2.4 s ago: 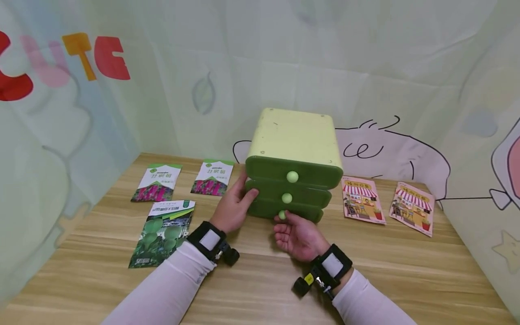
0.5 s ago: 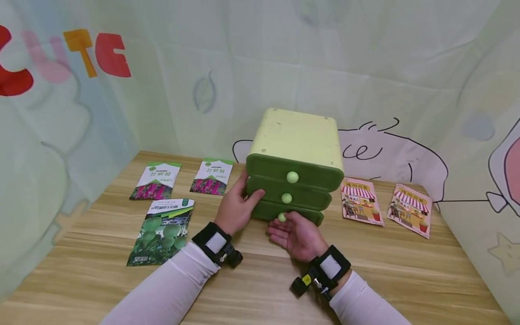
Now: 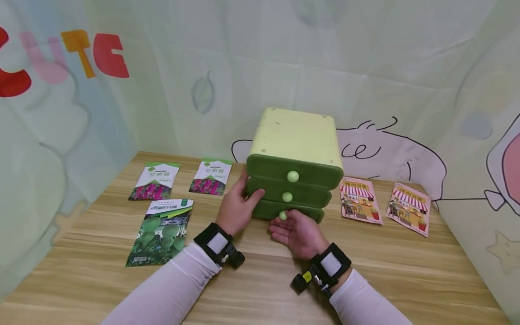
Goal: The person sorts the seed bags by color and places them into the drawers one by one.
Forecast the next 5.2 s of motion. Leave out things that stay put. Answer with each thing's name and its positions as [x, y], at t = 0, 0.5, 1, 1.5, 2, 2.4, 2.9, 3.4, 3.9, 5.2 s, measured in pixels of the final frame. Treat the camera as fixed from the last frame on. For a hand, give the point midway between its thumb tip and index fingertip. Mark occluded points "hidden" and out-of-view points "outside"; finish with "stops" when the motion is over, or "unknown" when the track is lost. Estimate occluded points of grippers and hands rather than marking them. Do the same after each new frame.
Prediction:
green bottom drawer with round knob: [284, 211] [285, 213] [284, 216] [284, 217] [284, 214] [284, 212] [284, 214] [284, 215] [283, 217] [282, 222]
right hand: [271, 217] [269, 220] [268, 225] [268, 227] [269, 224] [269, 221] [269, 225] [269, 228] [268, 232] [266, 244]

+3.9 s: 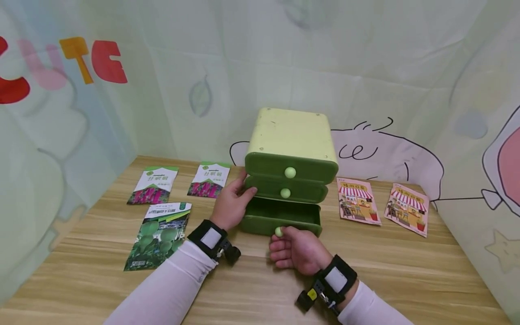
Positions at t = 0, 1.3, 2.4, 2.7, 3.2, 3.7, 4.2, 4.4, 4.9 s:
green bottom drawer with round knob: [281, 218] [280, 224] [279, 226] stops
right hand: [266, 234] [264, 246] [263, 254] [262, 255] [261, 258] stops

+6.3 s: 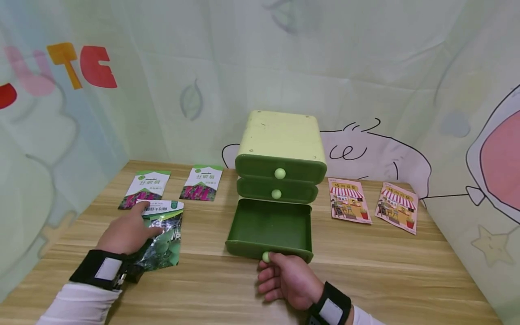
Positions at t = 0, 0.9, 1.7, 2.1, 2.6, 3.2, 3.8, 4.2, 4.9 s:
green bottom drawer with round knob: [271, 229] [271, 229] [270, 230] [270, 230] [271, 230] [274, 231] [278, 232] stops
green seed bag: [159, 236] [166, 220] [191, 222] [208, 227] [228, 233] [247, 237] [254, 236] [256, 237] [261, 232]
left hand: [148, 216] [148, 194] [173, 197] [187, 201] [202, 205] [220, 207] [230, 209] [233, 210] [236, 207]

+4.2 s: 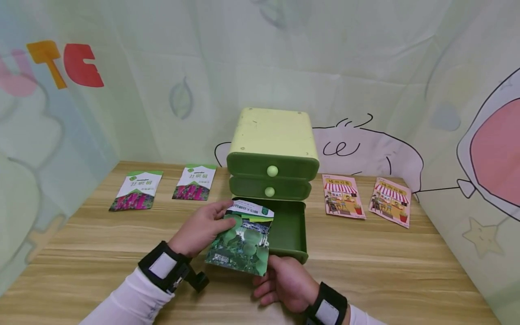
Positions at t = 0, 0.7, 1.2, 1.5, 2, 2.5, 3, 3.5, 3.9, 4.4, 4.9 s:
green seed bag: [242, 237] [248, 233] [250, 230] [251, 228] [255, 225] [257, 224] stops
left hand: [226, 209] [229, 207] [234, 210] [235, 210] [235, 208] [237, 207] [238, 205] [240, 206] [240, 207] [242, 209] [235, 204]

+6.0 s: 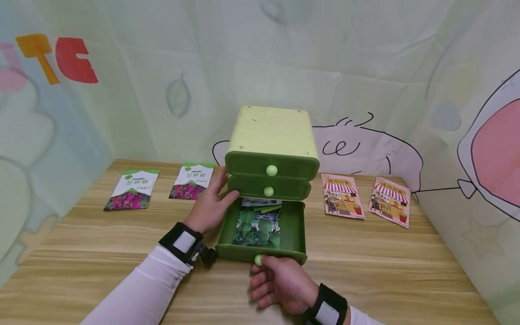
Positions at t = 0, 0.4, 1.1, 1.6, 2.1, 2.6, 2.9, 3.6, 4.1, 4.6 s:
right hand: [246, 263] [246, 263] [245, 262] [245, 259] [245, 257] [246, 252] [247, 250] [249, 246] [250, 244] [250, 241]

